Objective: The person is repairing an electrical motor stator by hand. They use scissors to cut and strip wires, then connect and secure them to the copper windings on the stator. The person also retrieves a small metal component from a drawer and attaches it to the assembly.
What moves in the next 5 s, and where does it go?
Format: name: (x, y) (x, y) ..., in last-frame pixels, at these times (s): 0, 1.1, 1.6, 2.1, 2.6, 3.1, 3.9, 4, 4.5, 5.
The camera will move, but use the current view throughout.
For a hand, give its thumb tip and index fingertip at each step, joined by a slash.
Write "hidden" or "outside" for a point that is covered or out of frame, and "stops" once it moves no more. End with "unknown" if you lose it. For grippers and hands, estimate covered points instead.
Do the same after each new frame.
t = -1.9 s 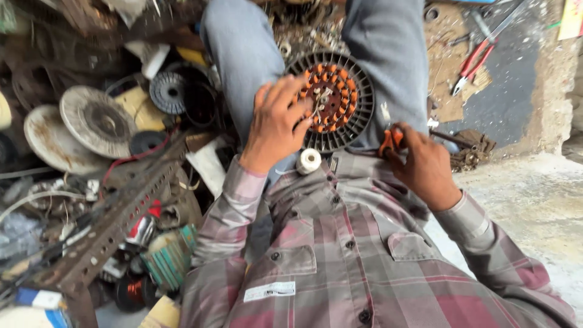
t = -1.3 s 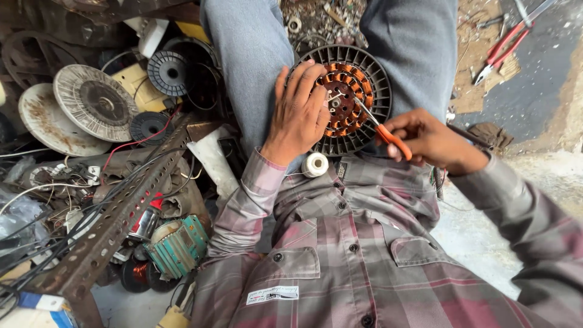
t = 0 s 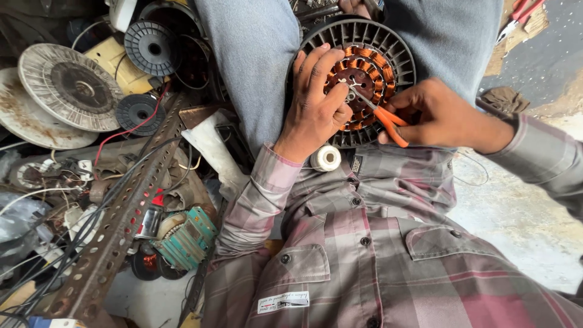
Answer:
orange-handled scissors: (380, 113) (375, 109) (421, 89) (416, 87) hidden hidden (417, 95) (420, 90) (438, 132) (410, 108)
copper-wound stator with lead wires: (355, 88) (351, 89) (350, 86) (353, 91) (346, 98) (359, 97) (350, 109) stops
left hand: (340, 96)/(339, 94) (331, 97)/(331, 96) (220, 106)/(161, 68) (368, 126)/(364, 48) (358, 164)/(310, 136) (365, 119)/(369, 93) (325, 89)/(333, 76) (305, 95)/(315, 74) (380, 97)/(383, 93) (385, 103)/(390, 91)
right hand: (385, 142)/(383, 132) (383, 136)/(381, 130) (413, 107)/(421, 82) (432, 100)/(428, 66) (363, 100)/(367, 84) (371, 126)/(361, 120) (414, 102)/(423, 84) (417, 111)/(430, 84) (428, 141)/(441, 115) (410, 141)/(417, 99)

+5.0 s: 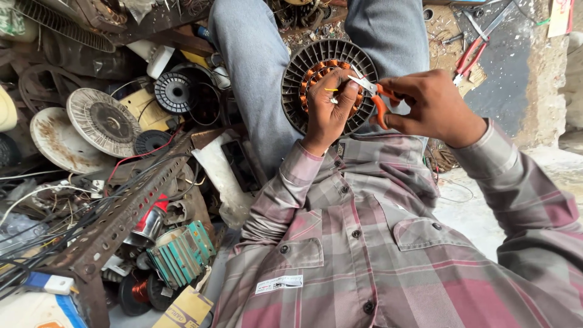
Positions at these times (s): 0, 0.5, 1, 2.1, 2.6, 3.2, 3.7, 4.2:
orange-handled scissors: (375, 92) (374, 93) (370, 91) (371, 106) (383, 101) (378, 92) stops
right hand: (380, 118)/(379, 84) (381, 110)/(380, 94) (372, 105)/(377, 94) (377, 125)/(380, 105) (388, 124)/(382, 105) (383, 110)/(385, 95) (378, 114)/(381, 95) (381, 107)/(388, 99)

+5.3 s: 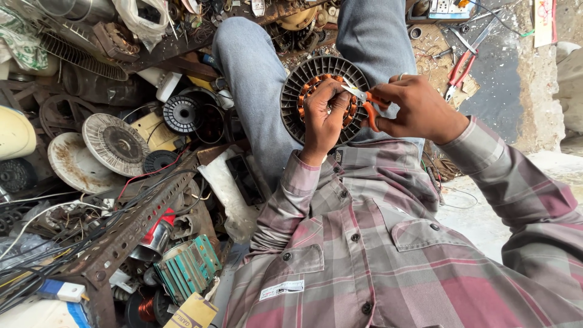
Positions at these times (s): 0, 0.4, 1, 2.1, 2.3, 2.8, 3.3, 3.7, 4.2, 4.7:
orange-handled scissors: (367, 98) (368, 98) (366, 100) (363, 101) (360, 105) (352, 105) (355, 102) (352, 101) (354, 104) (393, 106)
left hand: (348, 90)/(352, 92) (345, 89)/(349, 94) (345, 91)/(348, 94) (343, 91)/(341, 85) (339, 92)/(336, 88) (331, 90)/(333, 91) (333, 91)/(334, 91) (334, 90)/(337, 89) (334, 89)/(341, 96) (316, 83)/(323, 87)
right hand: (373, 119)/(377, 104) (370, 110)/(378, 103) (369, 115)/(375, 108) (366, 118)/(372, 108) (361, 122)/(366, 111) (358, 125)/(364, 109) (357, 125)/(364, 111) (359, 122)/(364, 104) (359, 121)/(359, 103) (385, 112)/(390, 106)

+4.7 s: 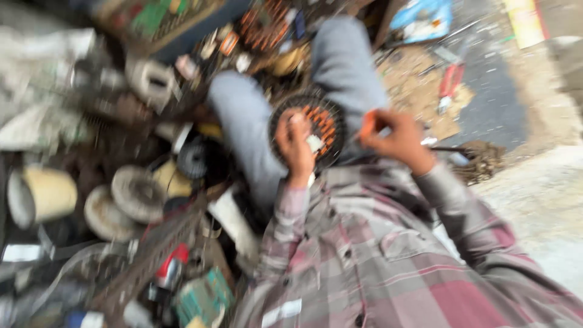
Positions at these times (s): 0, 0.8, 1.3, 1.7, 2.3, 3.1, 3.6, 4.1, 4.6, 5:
orange-handled scissors: (368, 126) (336, 131) (356, 128) (353, 136) (344, 131) (335, 133) (335, 130) (333, 126) (337, 120) (341, 127)
left hand: (294, 116)/(302, 118) (265, 107)/(273, 109) (281, 141)/(272, 134) (309, 118)/(312, 113) (319, 120)/(316, 116) (322, 122)/(316, 119) (324, 124)/(318, 118) (323, 122)/(319, 117) (311, 120)/(312, 120) (303, 124)/(306, 121)
right hand: (361, 132)/(365, 126) (334, 148)/(342, 129) (356, 142)/(357, 124) (361, 154)/(358, 133) (353, 150)/(350, 128) (338, 157)/(337, 135) (344, 149)/(341, 135) (340, 142)/(337, 122) (338, 141)/(344, 128) (347, 147)/(350, 143)

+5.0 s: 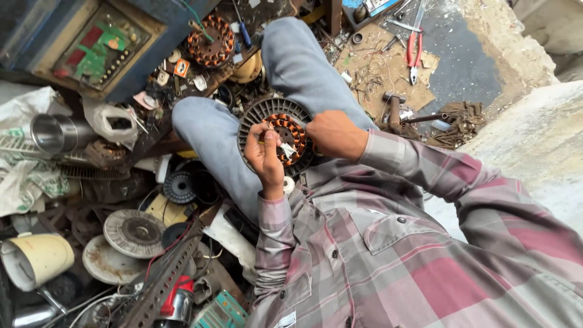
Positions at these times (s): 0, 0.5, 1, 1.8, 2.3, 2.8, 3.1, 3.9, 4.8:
orange-handled scissors: (308, 126) (316, 136) (316, 136) (316, 136) (316, 136) (316, 136) (316, 136) (313, 133) (317, 136)
copper-wound stator with lead wires: (282, 139) (284, 140) (283, 139) (280, 141) (193, 70) outside outside stops
left hand: (270, 131)/(272, 128) (274, 131)/(273, 136) (258, 140)/(260, 139) (278, 144)/(274, 135) (156, 43)/(150, 35) outside outside (303, 194)/(290, 171) (296, 195)/(287, 176)
right hand: (322, 142)/(324, 137) (275, 132)/(273, 128) (301, 57)/(295, 64) (341, 96)/(342, 93) (367, 91)/(367, 86) (398, 80)/(397, 79) (382, 88)/(383, 83) (313, 134)/(302, 121) (188, 31)/(191, 18)

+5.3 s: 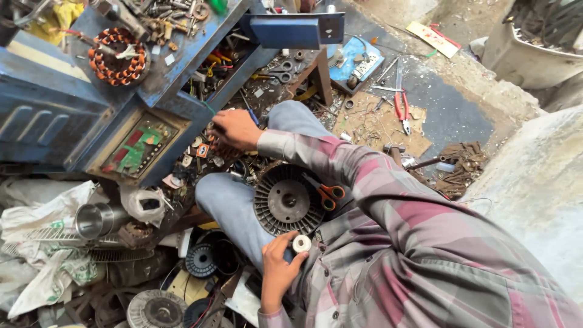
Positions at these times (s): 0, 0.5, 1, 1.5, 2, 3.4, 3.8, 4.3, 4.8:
copper-wound stator with bare shaft: (226, 138) (284, 194) (287, 197) stops
small white thread spool: (300, 245) (275, 249) (261, 236) (219, 143) (230, 132) hidden (219, 134) stops
thin red and black wire: hidden hidden hidden hidden (240, 68) hidden (262, 97) (252, 74) (255, 65)
left hand: (307, 253)/(297, 234) (282, 252)/(269, 235) (269, 237)/(252, 223) (230, 148)/(213, 131) (240, 141)/(228, 125) (238, 117)/(232, 114) (250, 102)/(251, 87) (238, 81)/(234, 78) (238, 80)/(236, 78)
right hand: (206, 133)/(215, 126) (274, 197)/(280, 187) (288, 205)/(281, 189) (259, 135)/(257, 127) (262, 138)/(261, 131) (267, 57)/(281, 62) (274, 99)/(284, 104) (270, 68)/(264, 64) (245, 78)/(245, 78)

